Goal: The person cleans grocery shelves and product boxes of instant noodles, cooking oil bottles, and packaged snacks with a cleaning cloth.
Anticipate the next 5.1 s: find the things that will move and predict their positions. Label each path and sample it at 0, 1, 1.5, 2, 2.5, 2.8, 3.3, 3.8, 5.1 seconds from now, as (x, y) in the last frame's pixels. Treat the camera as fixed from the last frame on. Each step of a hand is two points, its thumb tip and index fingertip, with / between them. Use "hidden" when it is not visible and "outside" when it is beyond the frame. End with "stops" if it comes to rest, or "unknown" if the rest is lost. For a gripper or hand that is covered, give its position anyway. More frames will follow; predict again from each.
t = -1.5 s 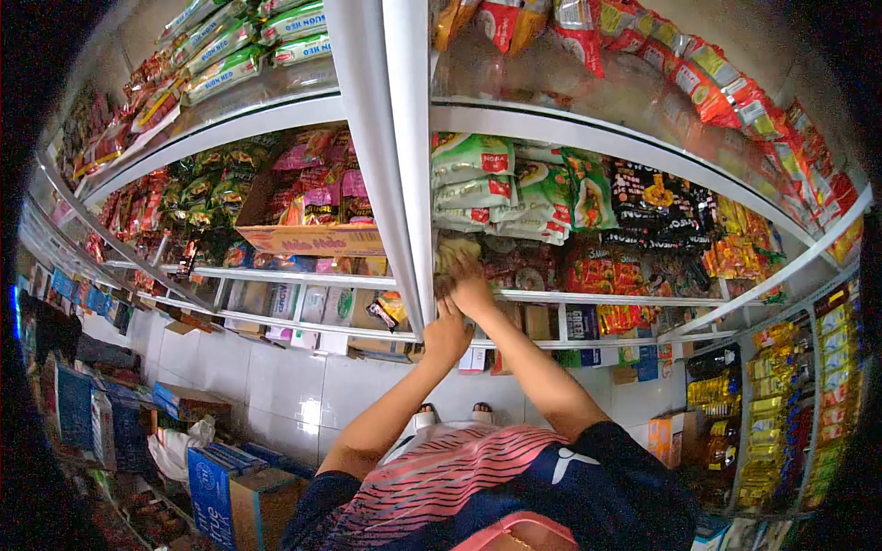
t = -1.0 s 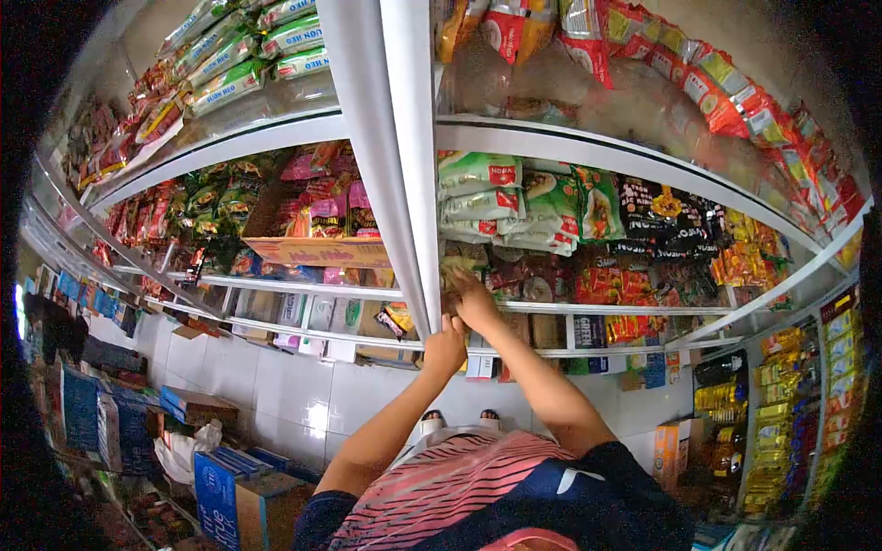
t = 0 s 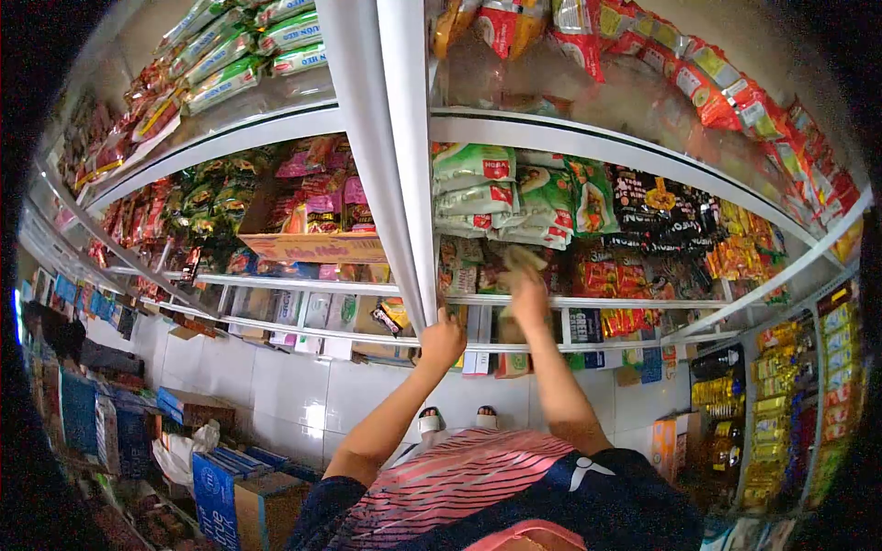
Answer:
olive-yellow cleaning cloth: (521, 262) (506, 269) (535, 263) (677, 281) (672, 306) (823, 235) (804, 206) (794, 194) (737, 159)
left hand: (460, 328)/(451, 327) (465, 333)/(454, 324) (476, 328)/(472, 303) (516, 310)/(511, 281) (510, 289)/(502, 273) (555, 179)/(558, 145) (560, 123)/(542, 104) (564, 123)/(543, 103) (589, 138)/(584, 108)
right hand: (516, 281)/(516, 267) (501, 285)/(499, 274) (528, 274)/(528, 267) (668, 290)/(669, 280) (669, 305)/(665, 290) (821, 237)/(823, 230) (801, 203)/(803, 198) (795, 191)/(793, 185) (735, 164)/(723, 144)

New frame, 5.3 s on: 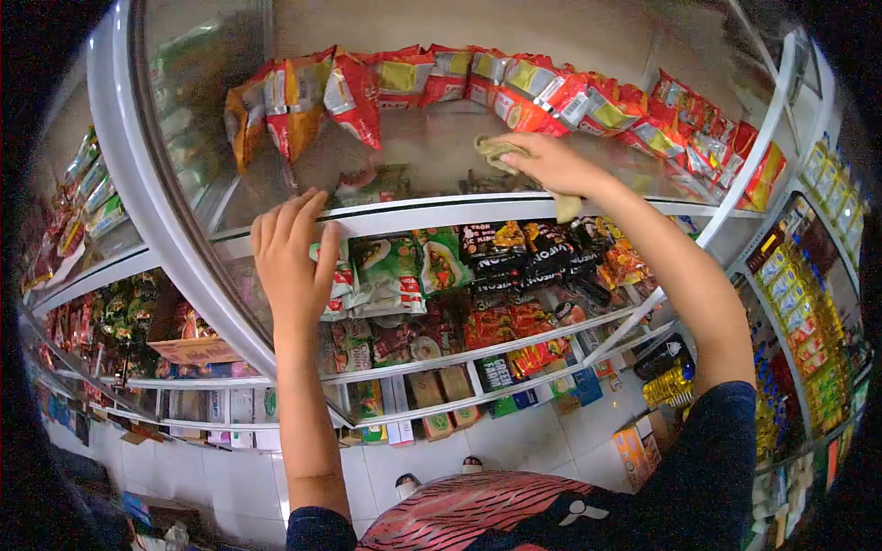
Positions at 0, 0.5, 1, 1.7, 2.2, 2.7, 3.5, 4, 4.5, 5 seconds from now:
olive-yellow cleaning cloth: (506, 154) (450, 135) (437, 104) (412, 151) (244, 203) (304, 221) (351, 212) (359, 339) (412, 337) (352, 339)
left hand: (331, 225)/(320, 197) (327, 219)/(321, 195) (328, 219)/(322, 197) (327, 222)/(321, 197) (238, 289)/(206, 270) (249, 303)/(185, 283) (247, 306)/(186, 280) (359, 409)/(337, 375) (352, 404)/(332, 380) (361, 393)/(349, 377)
right hand: (503, 159)/(491, 146) (444, 140)/(447, 130) (437, 116)/(444, 111) (406, 158)/(401, 145) (241, 219)/(231, 199) (317, 246)/(297, 205) (355, 232)/(349, 208) (360, 346)/(363, 333) (417, 341)/(416, 329) (346, 360)/(352, 351)

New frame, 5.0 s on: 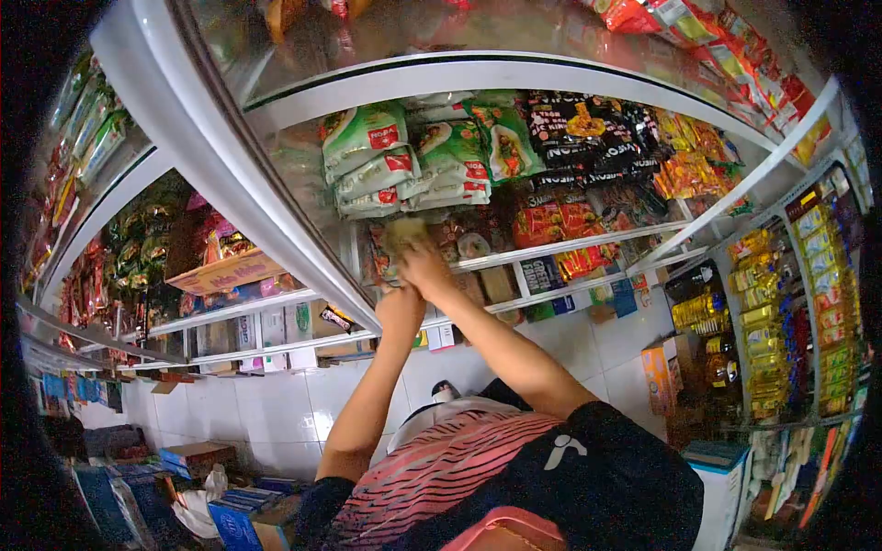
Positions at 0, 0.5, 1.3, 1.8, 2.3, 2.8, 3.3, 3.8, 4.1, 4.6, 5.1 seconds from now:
olive-yellow cleaning cloth: (405, 236) (586, 206) (527, 216) (368, 241) (560, 210) (620, 203) (606, 253) (608, 241) (564, 251) (592, 243) (626, 233)
left hand: (416, 298)/(400, 280) (405, 303)/(400, 277) (405, 300)/(394, 277) (405, 303)/(391, 285) (400, 306)/(389, 280) (397, 295)/(384, 284) (461, 251)/(452, 234) (587, 268)/(594, 244) (754, 359)/(760, 339) (801, 342)/(799, 318) (543, 249)/(535, 224)
right hand: (399, 260)/(405, 249) (576, 212)/(586, 207) (519, 233)/(523, 220) (362, 260)/(362, 243) (558, 224)/(562, 216) (608, 214)/(614, 212) (615, 244)/(613, 244) (615, 234)/(609, 223) (573, 240)/(563, 235) (581, 235)/(585, 223) (613, 231)/(616, 217)

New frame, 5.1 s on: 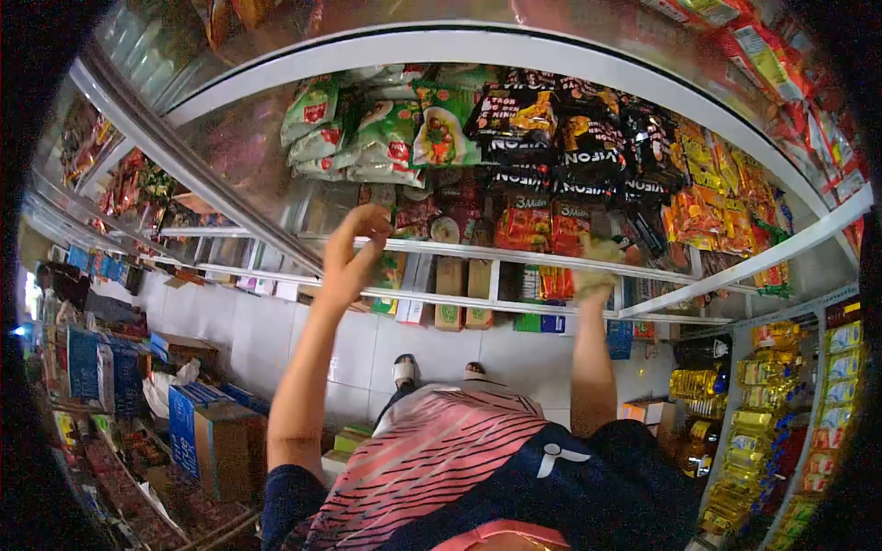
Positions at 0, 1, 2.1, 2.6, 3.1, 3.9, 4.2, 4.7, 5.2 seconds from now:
olive-yellow cleaning cloth: (597, 264) (384, 246) (403, 215) (554, 239) (538, 303) (462, 225) (362, 213) (446, 215) (380, 208)
left hand: (380, 240)/(383, 213) (346, 231)/(339, 209) (350, 234)/(344, 210) (343, 238)/(349, 214) (397, 250)/(381, 223) (473, 247)/(462, 224) (378, 229)/(362, 216) (464, 236)/(453, 217) (400, 223)/(392, 213)
right hand: (579, 256)/(591, 242) (406, 235)/(395, 224) (422, 207)/(418, 197) (577, 248)/(567, 236) (549, 284)/(541, 275) (514, 223)/(514, 221) (507, 229)/(508, 228) stops

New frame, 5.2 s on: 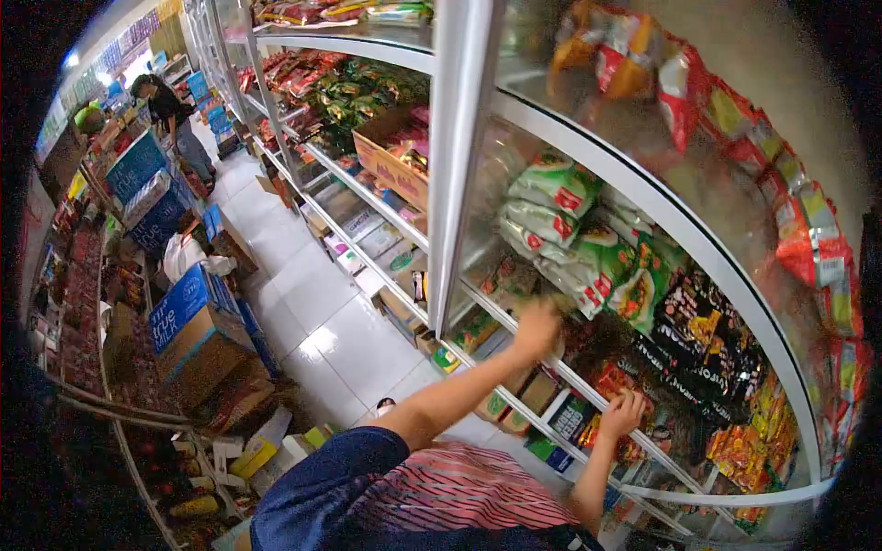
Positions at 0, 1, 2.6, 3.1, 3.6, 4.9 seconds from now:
olive-yellow cleaning cloth: (546, 309) (370, 181) (394, 213) (378, 196) (352, 174) (372, 185)
left hand: (554, 333)/(552, 320) (364, 187)/(357, 171) (391, 222)/(395, 205) (384, 195)/(381, 185) (363, 178)/(359, 169) (373, 187)/(375, 178)
right hand: (623, 396)/(625, 391) (407, 277)/(405, 273) (325, 360)/(322, 354) (384, 243)/(398, 226) (395, 258)/(404, 247) (397, 253)/(403, 253)

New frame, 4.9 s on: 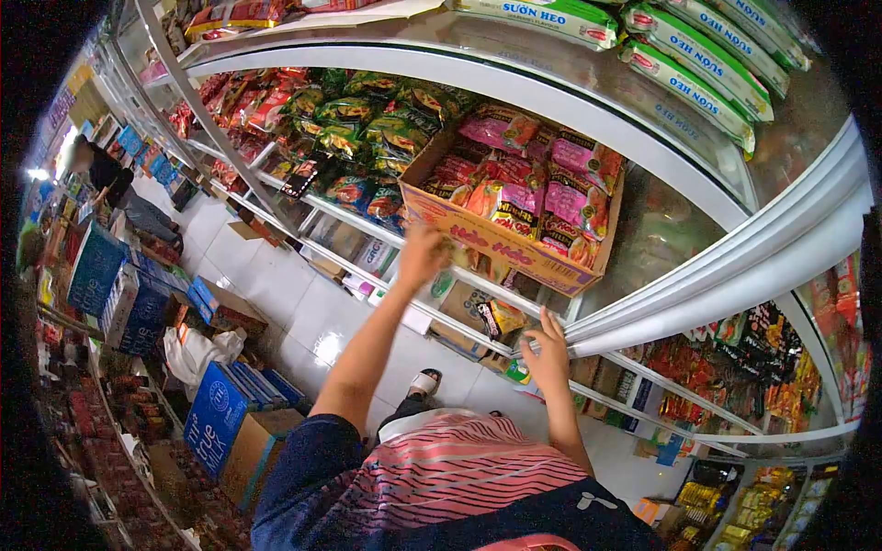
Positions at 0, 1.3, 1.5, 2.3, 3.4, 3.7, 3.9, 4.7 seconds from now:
olive-yellow cleaning cloth: (449, 252) (527, 317) (505, 380) outside outside outside outside outside
left hand: (451, 256)/(451, 242) (522, 338)/(533, 315) (505, 368)/(513, 363) (575, 533)/(558, 534) outside outside outside outside
right hand: (524, 342)/(528, 337) (523, 351)/(528, 351) (515, 393)/(534, 378) outside outside outside outside outside

